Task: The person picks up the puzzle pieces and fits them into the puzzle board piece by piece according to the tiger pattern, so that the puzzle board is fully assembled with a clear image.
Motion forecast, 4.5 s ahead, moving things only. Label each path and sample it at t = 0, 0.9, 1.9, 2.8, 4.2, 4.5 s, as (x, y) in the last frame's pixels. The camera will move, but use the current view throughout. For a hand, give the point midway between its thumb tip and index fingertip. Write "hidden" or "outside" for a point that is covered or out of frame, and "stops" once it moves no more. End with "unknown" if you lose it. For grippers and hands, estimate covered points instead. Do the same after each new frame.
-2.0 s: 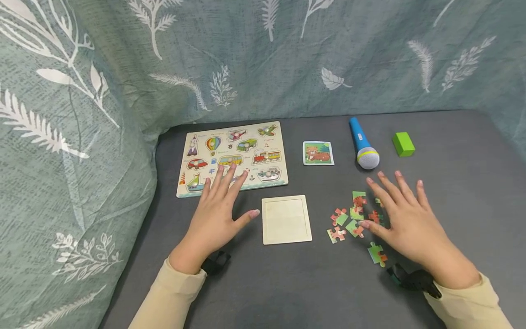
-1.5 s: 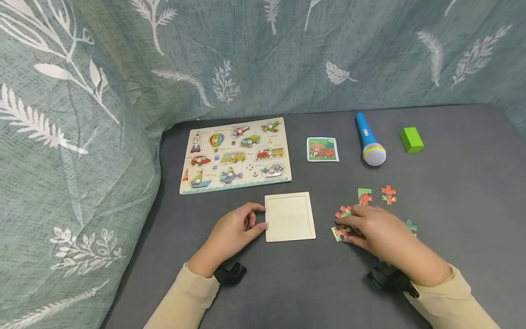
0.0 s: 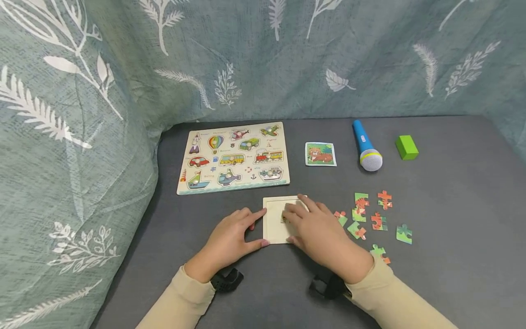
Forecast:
orange jigsaw piece with grass edge: (340, 218) (337, 218) (291, 224) (285, 233) stops
green corner jigsaw piece with tiger ear: (357, 231) (357, 231) (357, 231) (357, 231) (349, 231) (341, 227)
right hand: (275, 223) (323, 220) (286, 217) (277, 227) (342, 226) (328, 230)

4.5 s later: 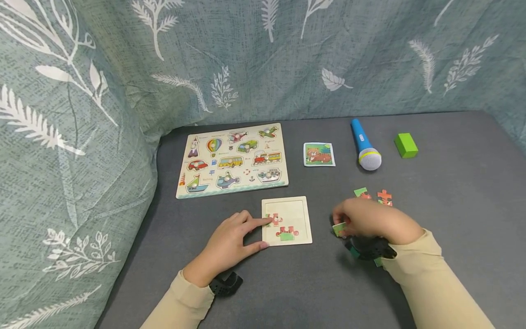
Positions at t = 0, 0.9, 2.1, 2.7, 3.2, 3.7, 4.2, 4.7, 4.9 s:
green corner jigsaw piece with tiger ear: (340, 228) (305, 215) (272, 207) stops
orange and green corner jigsaw piece: (362, 194) (362, 194) (362, 194) (362, 194) (362, 194) (359, 195) (356, 197) (326, 192) (306, 195)
right hand: (327, 231) (290, 209) (257, 201) (257, 204) (260, 209) (338, 197) (344, 199) (312, 190) (296, 189)

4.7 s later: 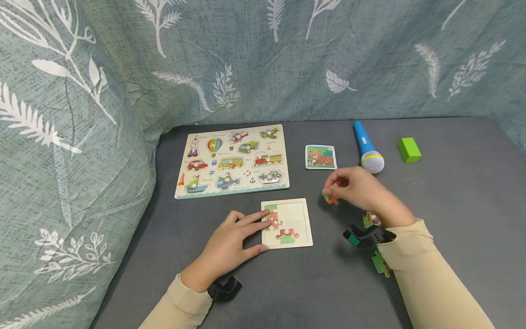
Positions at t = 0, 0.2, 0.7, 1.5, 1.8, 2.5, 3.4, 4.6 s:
orange and green corner jigsaw piece: (330, 196) (309, 198) (293, 210) (301, 231) stops
light green corner jigsaw piece with paw: (370, 219) (370, 219) (370, 219) (370, 219) (370, 219) (370, 219) (370, 219) (359, 215)
right hand: (313, 193) (298, 192) (284, 200) (289, 222) (288, 227) (286, 229) (271, 226) (343, 213)

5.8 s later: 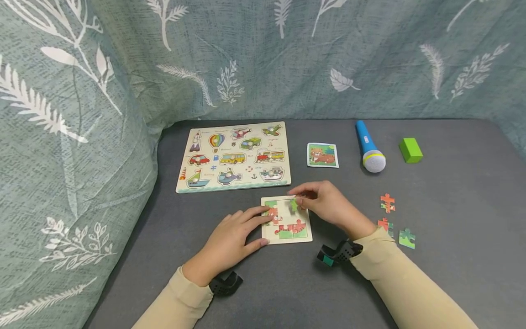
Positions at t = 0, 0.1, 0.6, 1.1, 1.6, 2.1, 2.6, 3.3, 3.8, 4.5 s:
light green corner jigsaw piece with paw: (293, 205) (295, 202) (294, 201) (290, 200) (284, 209) (278, 221) (274, 227) stops
right hand: (282, 197) (282, 195) (284, 197) (280, 197) (274, 204) (272, 214) (264, 222) (268, 228) stops

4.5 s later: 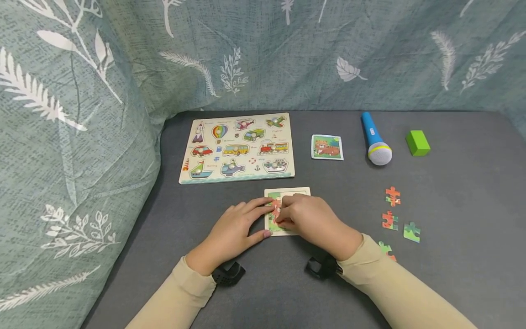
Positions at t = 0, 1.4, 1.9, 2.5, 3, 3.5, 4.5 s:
mostly orange jigsaw piece: (393, 196) (394, 195) (391, 199) (338, 192) (294, 202) (291, 194) (287, 211)
right hand: (269, 222) (375, 198) (376, 200) (321, 198) (281, 198) (279, 190) (271, 206)

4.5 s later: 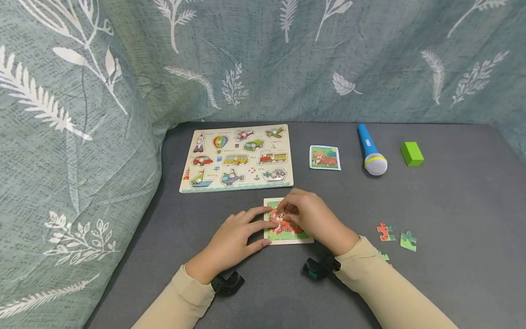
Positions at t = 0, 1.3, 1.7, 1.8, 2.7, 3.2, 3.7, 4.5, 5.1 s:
green jigsaw piece with orange tab: (383, 256) (382, 265) (376, 263) (349, 249) (293, 199) (286, 205) stops
orange and dark green jigsaw piece: (385, 232) (385, 232) (385, 232) (385, 232) (385, 232) (385, 232) (385, 232) (384, 229) (345, 207)
right hand: (270, 213) (368, 263) (355, 260) (335, 248) (279, 196) (270, 205) (274, 203) (360, 230) (330, 207)

